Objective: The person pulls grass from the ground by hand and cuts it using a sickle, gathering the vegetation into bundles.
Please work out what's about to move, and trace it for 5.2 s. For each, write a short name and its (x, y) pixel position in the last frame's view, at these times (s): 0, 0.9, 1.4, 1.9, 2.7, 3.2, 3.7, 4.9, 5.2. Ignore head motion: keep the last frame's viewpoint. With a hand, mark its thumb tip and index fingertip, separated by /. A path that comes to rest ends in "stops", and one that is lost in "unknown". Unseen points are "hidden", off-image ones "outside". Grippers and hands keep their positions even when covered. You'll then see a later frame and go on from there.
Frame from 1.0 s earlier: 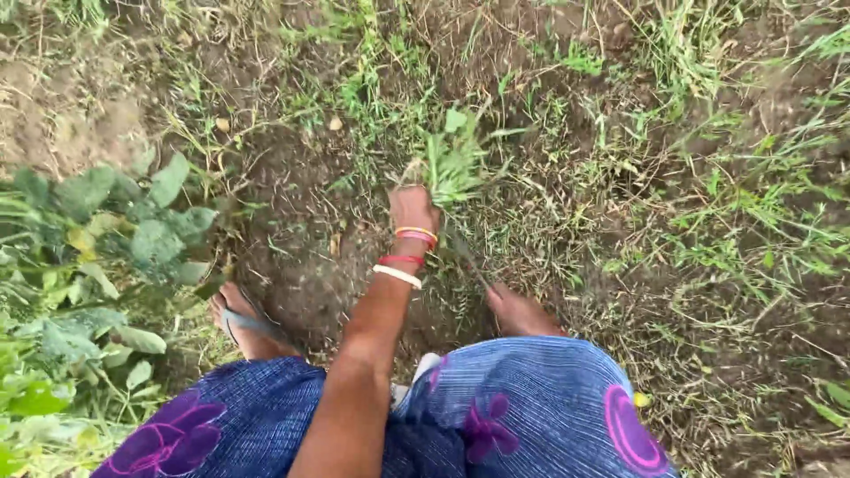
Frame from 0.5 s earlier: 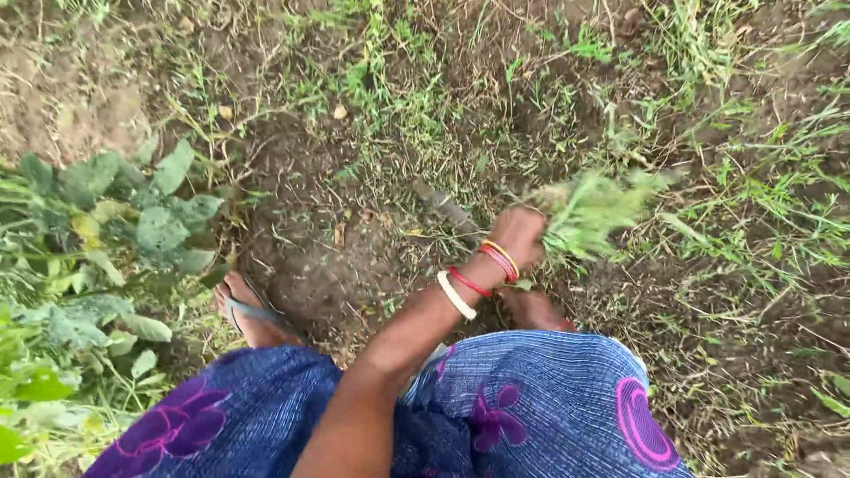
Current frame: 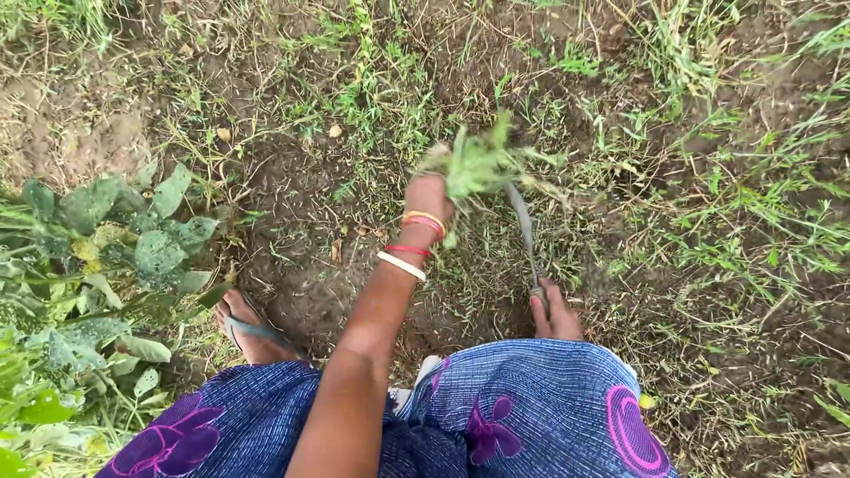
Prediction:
curved metal sickle: (526, 232) (495, 196) (493, 219) (512, 277) (472, 217) (486, 260) (462, 205) (428, 203) (505, 287)
bundle of green grass: (474, 163) (472, 97) (480, 130) (522, 206) (437, 137) (472, 149) (391, 146) (424, 147) (506, 207)
left hand: (442, 200)/(441, 193) (458, 148)/(451, 144) (450, 171)/(448, 164) (472, 226)/(475, 220) (423, 173)/(416, 173) (443, 195)/(443, 178) (395, 197)/(389, 183) (401, 194)/(399, 184) (461, 239)/(461, 230)
right hand: (538, 299)/(539, 285) (501, 232)/(511, 227) (502, 261)/(506, 265) (508, 290)/(510, 289) (487, 250)/(493, 251) (507, 302)/(512, 303) (484, 249)/(488, 253) (452, 245)/(458, 245) (527, 336)/(528, 338)

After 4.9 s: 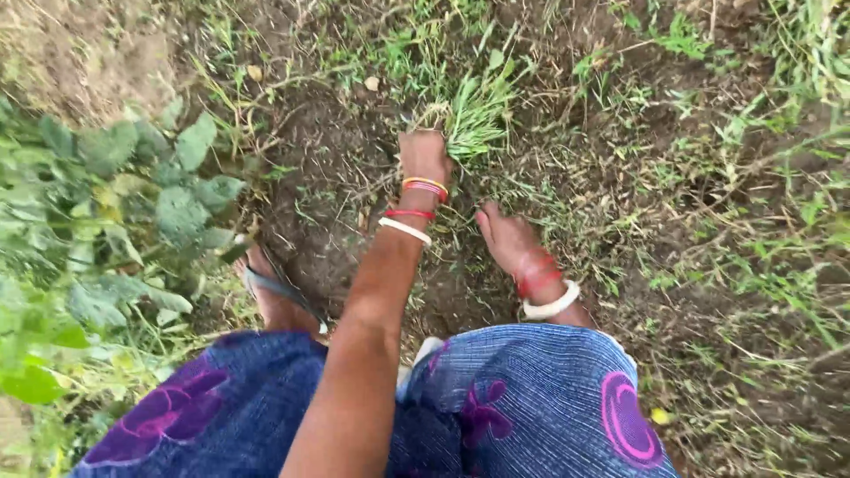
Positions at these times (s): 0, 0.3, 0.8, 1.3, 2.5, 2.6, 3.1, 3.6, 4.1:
curved metal sickle: (467, 179) (534, 274) (570, 224) (585, 232) (398, 114) (398, 136) (393, 175) (395, 172) (402, 175)
bundle of green grass: (471, 113) (552, 194) (556, 262) (394, 33) (328, 146) (213, 92) (253, 73) (297, 63) (350, 96)
left hand: (439, 163)/(439, 152) (496, 221)/(499, 212) (495, 259)/(517, 250) (362, 106)/(346, 81) (299, 178)/(290, 168) (247, 131)/(219, 106) (258, 136)/(246, 122) (271, 110)/(262, 104) (325, 141)/(322, 134)
right hand: (488, 230)/(493, 229) (548, 328)/(549, 330) (585, 292)/(586, 292) (599, 297)/(596, 300) (435, 196)/(458, 181) (433, 211)/(456, 198) (424, 232)/(446, 225) (427, 231)/(446, 226) (431, 230)/(450, 227)

